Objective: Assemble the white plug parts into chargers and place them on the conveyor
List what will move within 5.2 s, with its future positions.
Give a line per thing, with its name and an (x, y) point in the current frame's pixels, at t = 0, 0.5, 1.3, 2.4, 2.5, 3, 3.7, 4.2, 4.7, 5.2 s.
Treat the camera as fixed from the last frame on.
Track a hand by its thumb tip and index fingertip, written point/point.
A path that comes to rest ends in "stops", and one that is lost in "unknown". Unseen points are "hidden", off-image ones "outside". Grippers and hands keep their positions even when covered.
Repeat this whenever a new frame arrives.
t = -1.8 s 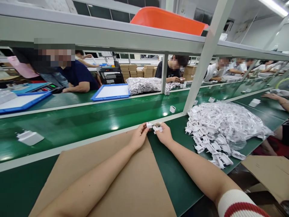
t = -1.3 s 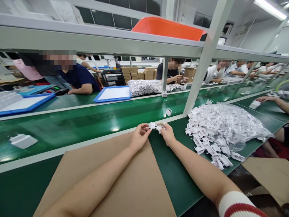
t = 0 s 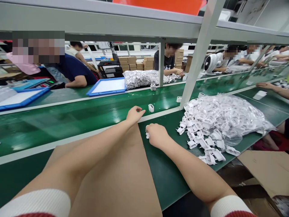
white charger housing: (151, 108) (139, 111) (93, 154) (109, 125) (107, 119) (99, 118) stops
white charger housing: (179, 99) (179, 99) (179, 99) (179, 99) (179, 99) (179, 99) (144, 110) (134, 139) (139, 139) (138, 139)
white two-pin plug cap: (148, 135) (149, 123) (126, 142) (118, 118) (113, 114) (101, 116) (82, 118) stops
white two-pin plug cap: hidden hidden hidden hidden hidden hidden (156, 127) (148, 123) (139, 131) (138, 137)
left hand: (145, 111)/(142, 110) (142, 112)/(143, 108) (127, 147)/(127, 145) (121, 123)/(119, 121) (116, 118)/(113, 117) (122, 109)/(113, 100) (146, 110)/(145, 107) (135, 143)/(132, 137) (132, 146)/(134, 140) (132, 146)/(132, 142)
right hand: (152, 135)/(148, 132) (149, 123)/(145, 120) (130, 143)/(119, 141) (168, 124)/(168, 117) (173, 125)/(174, 119) (167, 125)/(171, 118) (159, 126)/(152, 123) (150, 127)/(146, 122) (128, 135)/(134, 130) (126, 141)/(129, 133)

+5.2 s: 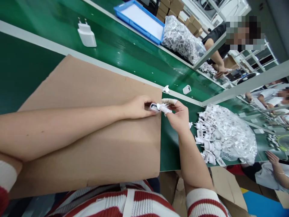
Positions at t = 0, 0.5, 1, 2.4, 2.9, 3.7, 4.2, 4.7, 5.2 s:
white charger housing: (154, 107) (154, 108) (153, 109) (152, 67) (40, 6) stops
white charger housing: (187, 89) (187, 89) (187, 89) (187, 89) (151, 74) (142, 103) (147, 105) stops
white two-pin plug cap: (161, 107) (161, 103) (157, 105) (152, 62) outside stops
white two-pin plug cap: (166, 89) (166, 89) (166, 89) (166, 89) (171, 99) (168, 94) (155, 101) (158, 103) (146, 106)
left hand: (159, 113)/(156, 109) (158, 114)/(157, 108) (158, 114)/(154, 110) (150, 71)/(145, 63) (169, 78)/(163, 76) (150, 113)/(148, 104) (149, 112)/(148, 106) (148, 113)/(148, 106) (148, 112)/(144, 110)
right hand: (159, 107)/(162, 100) (162, 106)/(162, 98) (161, 105)/(159, 100) (159, 100)/(161, 92) (173, 102)/(173, 98) (167, 100)/(168, 92) (154, 98)/(155, 99) (155, 101)/(156, 95) (151, 105)/(151, 104)

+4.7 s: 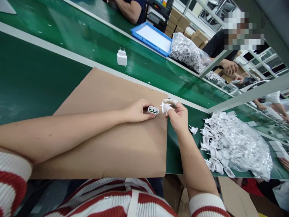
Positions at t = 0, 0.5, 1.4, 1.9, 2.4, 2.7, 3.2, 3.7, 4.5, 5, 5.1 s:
white charger housing: (154, 110) (151, 110) (150, 111) (156, 106) (141, 67) (99, 46) stops
white two-pin plug cap: (165, 107) (155, 109) (153, 109) (159, 104) (141, 62) (47, 16) stops
left hand: (156, 117)/(155, 111) (155, 116)/(152, 113) (155, 116)/(151, 114) (157, 110)/(156, 105) (143, 73)/(136, 67) (171, 82)/(168, 75) (173, 115)/(167, 115) (172, 112)/(172, 110) (171, 114)/(168, 115) (170, 116)/(169, 117) (170, 117)/(168, 119)
right hand: (162, 106)/(163, 100) (158, 109)/(158, 109) (161, 110)/(156, 110) (157, 108)/(161, 100) (154, 110)/(157, 104) (159, 105)/(161, 102) (161, 110)/(169, 103) (159, 107)/(172, 101) (166, 103)/(168, 101) (166, 109)/(169, 102) (166, 108)/(169, 102)

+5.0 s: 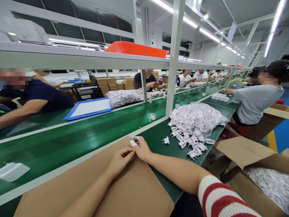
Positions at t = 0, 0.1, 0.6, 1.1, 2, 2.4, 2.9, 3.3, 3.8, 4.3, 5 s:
white charger housing: (153, 116) (153, 116) (153, 116) (153, 116) (142, 122) (133, 136) (123, 162) (117, 165) (112, 171) (109, 173) (127, 160)
white two-pin plug cap: (166, 140) (166, 140) (155, 137) (141, 131) (144, 141) (144, 135) (126, 152) (116, 163) (109, 170) (107, 171) (126, 157)
left hand: (136, 151)/(138, 152) (136, 152)/(138, 154) (140, 158)/(140, 156) (133, 149)/(134, 147) (143, 123)/(138, 126) (129, 138)/(127, 135) (135, 160)/(133, 155) (135, 160)/(133, 157) (134, 160)/(131, 160) (134, 160)/(132, 159) (136, 159)/(133, 155)
right hand: (134, 147)/(131, 140) (133, 146)/(131, 140) (166, 147)/(159, 137) (143, 130)/(140, 129) (138, 143)/(139, 141) (141, 135)/(140, 132) (131, 148)/(131, 145) (128, 152)/(127, 143) (130, 155)/(126, 155) (133, 153)/(128, 157) (133, 146)/(133, 136)

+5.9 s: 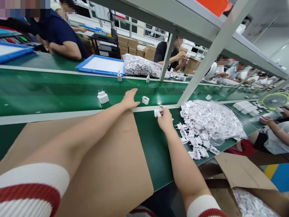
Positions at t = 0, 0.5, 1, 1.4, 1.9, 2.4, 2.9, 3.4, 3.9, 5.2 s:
white charger housing: (145, 100) (136, 112) (110, 144) (101, 147) (98, 149) (105, 152) (109, 151) (124, 130) (117, 100) (67, 108)
white two-pin plug cap: (158, 113) (146, 122) (60, 165) (63, 161) (70, 161) (97, 157) (105, 152) (124, 130) (117, 97) (61, 103)
left hand: (140, 102)/(138, 91) (142, 114)/(138, 109) (130, 140)/(126, 137) (129, 141)/(125, 138) (128, 141)/(125, 139) (130, 140)/(128, 136) (127, 140)/(123, 136) (126, 123)/(123, 121) (120, 102)/(111, 98) (128, 107)/(130, 106)
right hand: (160, 114)/(158, 107) (151, 117)/(150, 114) (126, 131)/(124, 130) (129, 134)/(123, 135) (130, 136)/(126, 138) (129, 135)/(127, 136) (127, 136)/(128, 137) (129, 131)/(132, 120) (127, 135)/(128, 129) (153, 120)/(153, 113)

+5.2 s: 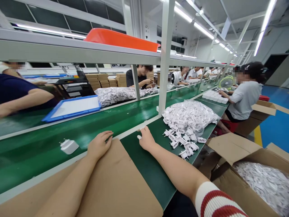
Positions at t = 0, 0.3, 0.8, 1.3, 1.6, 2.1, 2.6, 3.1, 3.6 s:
white charger housing: (158, 109) (158, 109) (158, 109) (158, 109) (158, 109) (158, 109) (148, 112) (129, 128) (78, 193)
white two-pin plug cap: hidden (141, 141) (135, 139) (133, 139) (122, 160) (124, 166) (125, 170) (127, 145) (118, 154)
left hand: (112, 136)/(114, 134) (113, 137)/(114, 136) (112, 137)/(113, 137) (112, 137)/(114, 135) (114, 136)/(111, 132) (119, 125)/(115, 122) (146, 117)/(134, 116) (125, 128)/(123, 122) (119, 169)/(117, 159)
right hand: (140, 137)/(138, 131) (142, 146)/(140, 136) (136, 141)/(134, 136) (133, 139)/(133, 137) (121, 161)/(122, 160) (127, 166)/(123, 165) (126, 173)/(125, 168) (128, 148)/(123, 146) (116, 155)/(116, 152)

